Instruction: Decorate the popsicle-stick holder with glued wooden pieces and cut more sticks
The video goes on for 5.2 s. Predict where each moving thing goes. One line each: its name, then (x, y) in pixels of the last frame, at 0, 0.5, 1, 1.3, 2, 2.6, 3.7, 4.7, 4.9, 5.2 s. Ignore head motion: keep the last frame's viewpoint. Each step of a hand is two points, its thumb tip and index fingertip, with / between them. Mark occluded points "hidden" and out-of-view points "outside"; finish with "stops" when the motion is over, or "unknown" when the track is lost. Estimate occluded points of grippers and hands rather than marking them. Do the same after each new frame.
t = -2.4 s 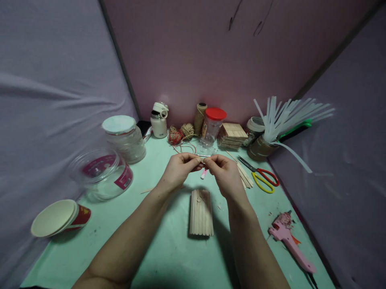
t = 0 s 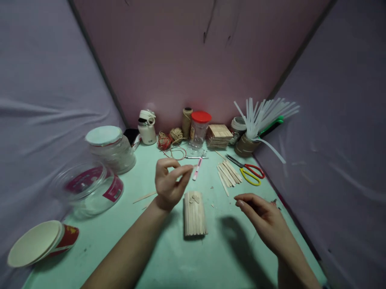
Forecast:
small wooden petal piece: (192, 167) (176, 175) (179, 184) (178, 184) (177, 185) (177, 184) (177, 184) (177, 184) (177, 183) (180, 185)
pink hot glue gun: hidden (273, 221) (257, 229) (244, 236) (222, 222) (223, 222) (224, 222) (273, 235) (286, 238) (278, 220)
left hand: (189, 169)/(191, 166) (175, 176)/(173, 176) (176, 184)/(176, 185) (176, 184)/(176, 186) (175, 184)/(175, 186) (175, 184)/(175, 186) (175, 185)/(175, 186) (175, 184)/(175, 186) (174, 184)/(175, 185) (177, 186)/(177, 188)
right hand: (239, 201)/(237, 200) (273, 228)/(278, 219) unknown

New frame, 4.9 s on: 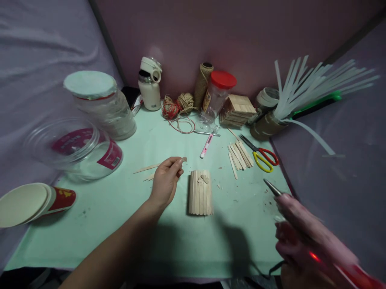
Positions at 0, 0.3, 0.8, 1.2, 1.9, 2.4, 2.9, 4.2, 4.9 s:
small wooden petal piece: (185, 159) (188, 162) (210, 189) (212, 195) (205, 186) stops
pink hot glue gun: (311, 237) (284, 208) (285, 216) stops
left hand: (182, 159)/(181, 161) (185, 162)/(185, 165) (203, 191)/(211, 188) (203, 199)/(211, 197) (191, 174)/(198, 168) (197, 184)/(203, 168) (200, 186)/(204, 168) (200, 186)/(203, 169) (202, 208)/(202, 169)
right hand: (281, 237)/(277, 203) (279, 211)/(285, 203) (248, 203)/(247, 200) (223, 198)/(218, 196) (211, 190)/(208, 187) (210, 189)/(206, 185) stops

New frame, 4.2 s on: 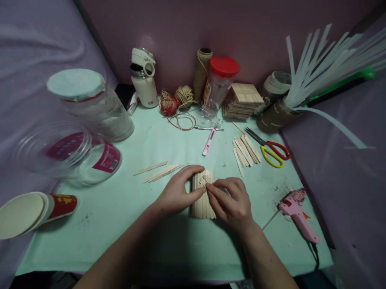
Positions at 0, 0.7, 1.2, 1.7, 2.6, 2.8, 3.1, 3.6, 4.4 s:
small wooden petal piece: (206, 185) (206, 185) (206, 186) (206, 186) (207, 186) (210, 190) (212, 188) stops
popsicle-stick holder: (203, 195) (203, 195) hidden hidden (206, 196) (207, 198) (208, 195) (213, 202) (211, 209)
left hand: (202, 187)/(205, 169) (205, 212)/(204, 169) unknown
right hand: (212, 192)/(207, 185) (211, 193)/(207, 185) (211, 193)/(205, 186) (211, 193)/(205, 186) (211, 183)/(214, 170) (213, 185)/(217, 170) (215, 185)/(220, 167) (218, 188)/(227, 166) (222, 188)/(229, 165)

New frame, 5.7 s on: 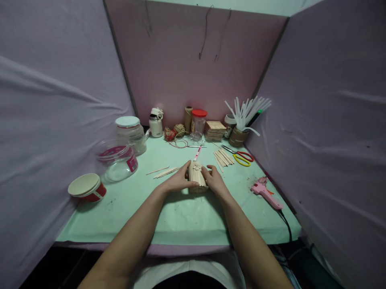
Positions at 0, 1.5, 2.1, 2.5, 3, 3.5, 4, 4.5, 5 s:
red and yellow scissors: (239, 156) (239, 156) (215, 216) (201, 220) (193, 223) (193, 223) (196, 225) stops
wooden popsicle stick: (157, 171) (163, 161) (172, 194) (174, 202) (178, 211) (179, 214) (178, 216) stops
left hand: (196, 185)/(193, 160) (165, 162)/(164, 163) (176, 188)/(175, 186) (179, 197)/(178, 193) (182, 205)/(180, 198) (183, 205)/(180, 200) (184, 206)/(183, 201) stops
right hand: (202, 166)/(205, 165) (238, 156)/(241, 154) (205, 222)/(209, 210) (194, 232)/(198, 215) (185, 235)/(191, 217) (185, 228)/(193, 224) (190, 226)/(195, 228) (190, 229)/(194, 228) (191, 230)/(195, 228)

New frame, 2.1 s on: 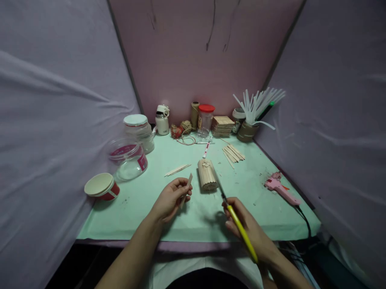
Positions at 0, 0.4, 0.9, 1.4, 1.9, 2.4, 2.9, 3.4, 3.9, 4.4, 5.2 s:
red and yellow scissors: (232, 213) (217, 216) (209, 218) (208, 219) (211, 221) (211, 221) (211, 221) (210, 221) (210, 222) (215, 221) (216, 220)
wooden popsicle stick: (186, 191) (189, 199) (194, 207) (195, 210) (194, 213) (196, 215) (196, 215) (193, 216) (194, 217) (192, 214) (188, 209)
left hand: (191, 186)/(189, 183) (194, 195)/(192, 191) (199, 202)/(195, 195) (199, 202)/(195, 197) (201, 203)/(198, 198) (203, 204)/(199, 198) (203, 206)/(200, 199) (202, 206)/(198, 199) (201, 207)/(198, 200) (202, 208)/(200, 203) (198, 208)/(198, 206)
right hand: (223, 219)/(225, 207) (211, 228)/(214, 212) (202, 231)/(207, 214) (202, 225)/(209, 221) (207, 223)/(212, 225) (208, 226)/(211, 225) (208, 227)/(212, 225) (208, 223)/(213, 227) (209, 225)/(215, 228) (213, 223)/(222, 228) (210, 224)/(223, 227)

